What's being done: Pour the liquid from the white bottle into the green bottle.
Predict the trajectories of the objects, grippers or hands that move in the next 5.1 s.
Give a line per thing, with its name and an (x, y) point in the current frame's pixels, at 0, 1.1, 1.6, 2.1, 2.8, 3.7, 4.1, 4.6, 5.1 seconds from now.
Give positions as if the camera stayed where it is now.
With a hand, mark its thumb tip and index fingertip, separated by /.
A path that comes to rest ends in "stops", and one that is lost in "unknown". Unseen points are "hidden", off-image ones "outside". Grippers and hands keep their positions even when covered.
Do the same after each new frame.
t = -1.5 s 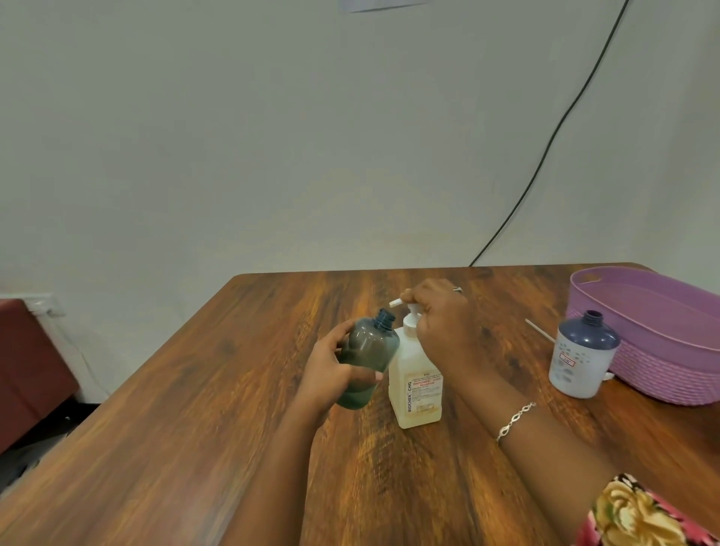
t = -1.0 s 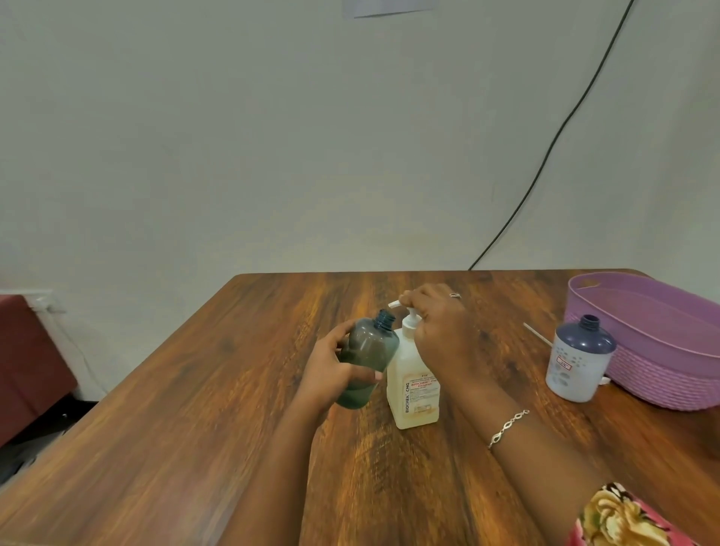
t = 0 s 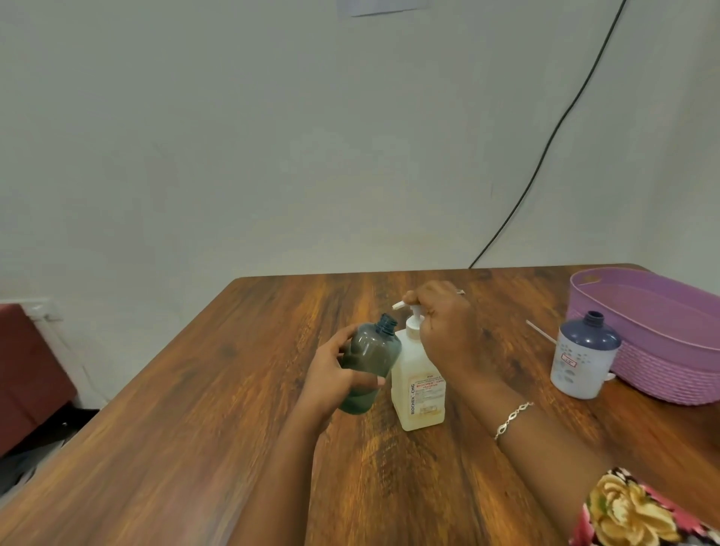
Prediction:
translucent green bottle: (367, 364) (369, 365) (369, 362) (371, 358) (372, 357) (371, 358) (370, 354) stops
left hand: (383, 379)/(371, 323) (384, 381)/(370, 323) (383, 377)/(371, 320) (384, 376)/(375, 317) (388, 376)/(375, 316) (390, 374)/(373, 315) (388, 369)/(366, 316) stops
right hand: (422, 301)/(406, 301) (425, 313)/(405, 304) (426, 311)/(405, 305) (424, 315)/(405, 306) (423, 317)/(402, 308) (425, 322)/(403, 312) (422, 310)/(402, 308) stops

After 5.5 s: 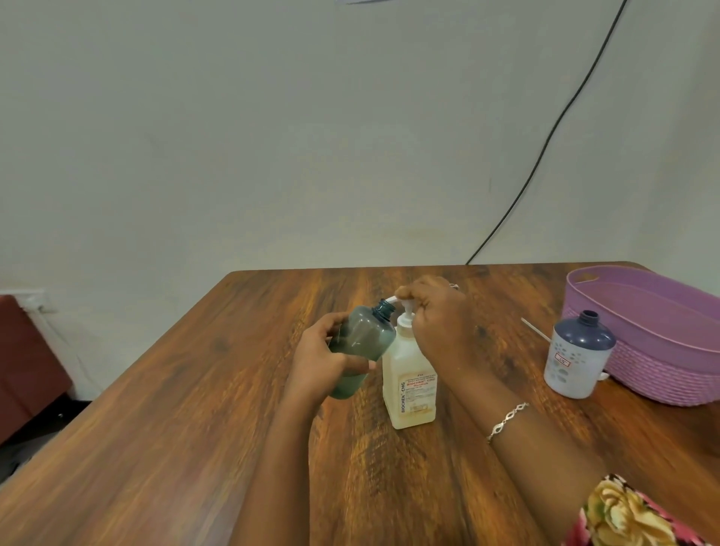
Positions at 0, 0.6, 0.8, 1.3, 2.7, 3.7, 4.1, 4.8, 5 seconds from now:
right hand: (411, 298)/(397, 293) (421, 314)/(396, 307) (422, 314)/(395, 306) (414, 307)/(395, 303) (421, 311)/(396, 304) (414, 304)/(394, 304) (413, 305)/(397, 309) (413, 291)/(397, 291) (412, 302)/(397, 303)

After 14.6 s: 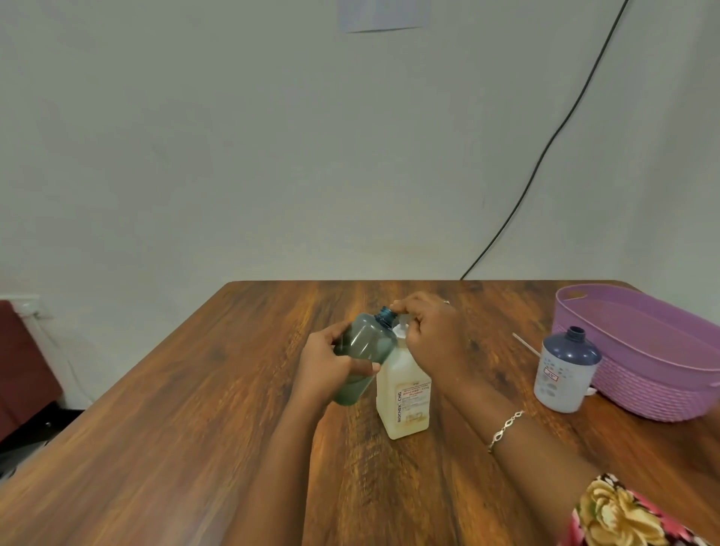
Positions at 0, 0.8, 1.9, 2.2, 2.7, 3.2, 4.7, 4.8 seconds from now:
right hand: (415, 311)/(392, 305) (409, 303)/(398, 298) (416, 320)/(395, 314) (410, 326)/(394, 320) (409, 330)/(396, 325) (410, 323)/(397, 322) stops

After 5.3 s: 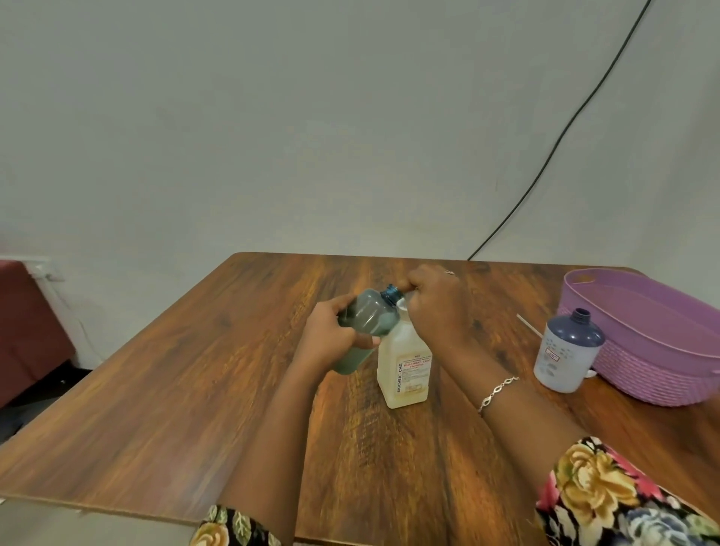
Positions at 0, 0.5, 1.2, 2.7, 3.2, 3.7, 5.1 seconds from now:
right hand: (417, 294)/(402, 297) (420, 289)/(400, 290) (428, 274)/(400, 273) (422, 275)/(404, 272) (413, 279)/(399, 277) stops

